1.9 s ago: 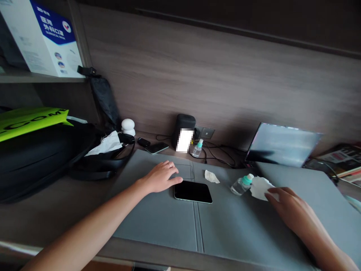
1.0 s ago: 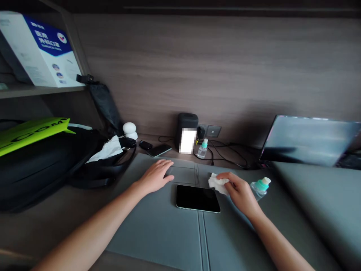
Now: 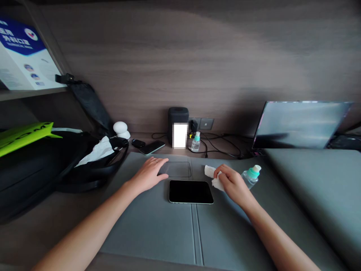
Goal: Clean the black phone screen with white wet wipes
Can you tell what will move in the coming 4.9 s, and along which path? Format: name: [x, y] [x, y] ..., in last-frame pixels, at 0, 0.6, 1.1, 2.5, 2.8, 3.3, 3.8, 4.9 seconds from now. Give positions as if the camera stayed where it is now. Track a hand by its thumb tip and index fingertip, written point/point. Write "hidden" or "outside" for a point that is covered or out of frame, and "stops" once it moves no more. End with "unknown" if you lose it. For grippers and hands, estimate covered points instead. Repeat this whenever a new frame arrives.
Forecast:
large white wet wipe: [218, 183] [217, 184] [216, 186] [204, 196] [216, 190] [214, 194] [215, 193] [217, 195]
clear glass screen protector: [176, 169] [177, 169] [174, 167] [176, 179] [186, 184] [188, 189] stops
left hand: [166, 174]/[168, 161] [170, 176]/[171, 161] [170, 175]/[169, 160] [185, 202]/[187, 170] [175, 194]/[177, 167] [172, 203]/[175, 182] stops
right hand: [218, 173]/[214, 179] [211, 170]/[211, 176] [209, 172]/[207, 175] [191, 204]/[191, 171] [204, 199]/[200, 174] [203, 205]/[199, 179] [204, 205]/[199, 179] [209, 203]/[201, 181]

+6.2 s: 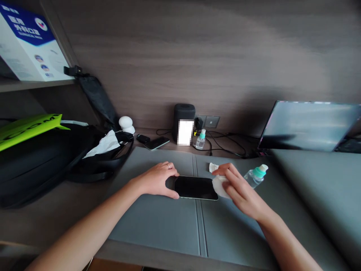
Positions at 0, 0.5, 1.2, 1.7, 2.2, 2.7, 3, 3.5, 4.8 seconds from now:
large white wet wipe: [221, 186] [198, 189] [192, 188] [184, 183] [186, 188] [194, 187] [187, 189] [196, 184] [193, 187]
right hand: [223, 181]/[212, 176] [201, 199]/[192, 193] [188, 211]/[184, 193] [184, 223]/[179, 187] [187, 212]/[183, 193] [190, 199]/[188, 193] [188, 206]/[184, 193] [192, 200]/[188, 191] [193, 199]/[189, 193]

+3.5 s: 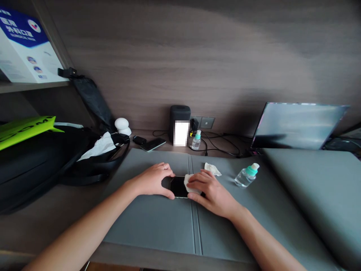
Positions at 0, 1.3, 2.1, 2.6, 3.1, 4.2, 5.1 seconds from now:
large white wet wipe: [191, 184] [188, 186] [191, 191] [187, 189] [190, 186] stops
right hand: [187, 199]/[183, 191] [188, 198]/[184, 192] [186, 208]/[185, 193] [186, 205]/[183, 192] [188, 192]/[184, 191] [191, 186]/[186, 188] [193, 187]/[187, 187]

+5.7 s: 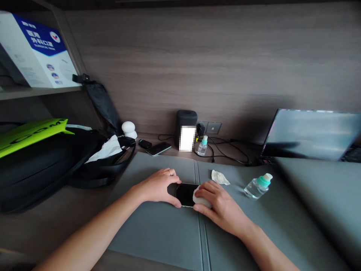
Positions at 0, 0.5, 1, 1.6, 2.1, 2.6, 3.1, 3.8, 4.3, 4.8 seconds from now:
large white wet wipe: [199, 197] [194, 193] [198, 196] [197, 194] [198, 191] [196, 195] [196, 197] [195, 195] [190, 200] [197, 192]
right hand: [194, 205]/[194, 197] [193, 206]/[191, 194] [193, 203]/[191, 193] [196, 198]/[191, 192] [200, 194]/[193, 191] [195, 202]/[191, 193] [196, 202]/[190, 196] [194, 203]/[191, 200] [191, 208]/[186, 196] [195, 200]/[190, 192]

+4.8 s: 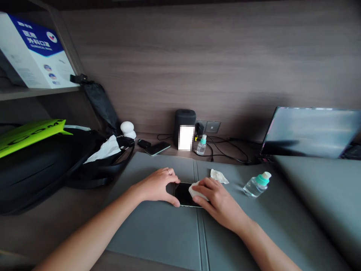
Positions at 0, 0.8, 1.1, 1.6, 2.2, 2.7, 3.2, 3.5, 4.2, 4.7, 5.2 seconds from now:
large white wet wipe: [196, 192] [198, 190] [193, 193] [197, 194] [194, 192] [198, 192] [184, 195] [191, 194] [183, 193] [182, 193] [194, 199]
right hand: [194, 200]/[189, 192] [195, 199]/[190, 190] [193, 203]/[187, 193] [196, 199]/[191, 195] [197, 192]/[192, 193] [196, 191]/[194, 194] [188, 202]/[183, 195] [188, 202]/[187, 200] [185, 210]/[182, 197] [184, 213]/[179, 197] [196, 203]/[192, 206]

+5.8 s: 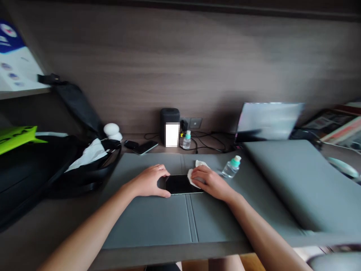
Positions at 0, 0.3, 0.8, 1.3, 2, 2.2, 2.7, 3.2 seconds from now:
large white wet wipe: [192, 178] [180, 184] [185, 180] [176, 182] [175, 180] [176, 183] [176, 185] [179, 178]
left hand: [169, 196]/[171, 178] [167, 194]/[172, 177] [172, 199]/[177, 174] [169, 197]/[175, 170] [171, 197]/[175, 174] stops
right hand: [193, 179]/[190, 180] [182, 187]/[180, 189] [186, 180]/[187, 185] [176, 182]/[178, 187] [175, 180]/[175, 183] [177, 184]/[176, 186] [176, 184]/[176, 188] [177, 179]/[178, 184]

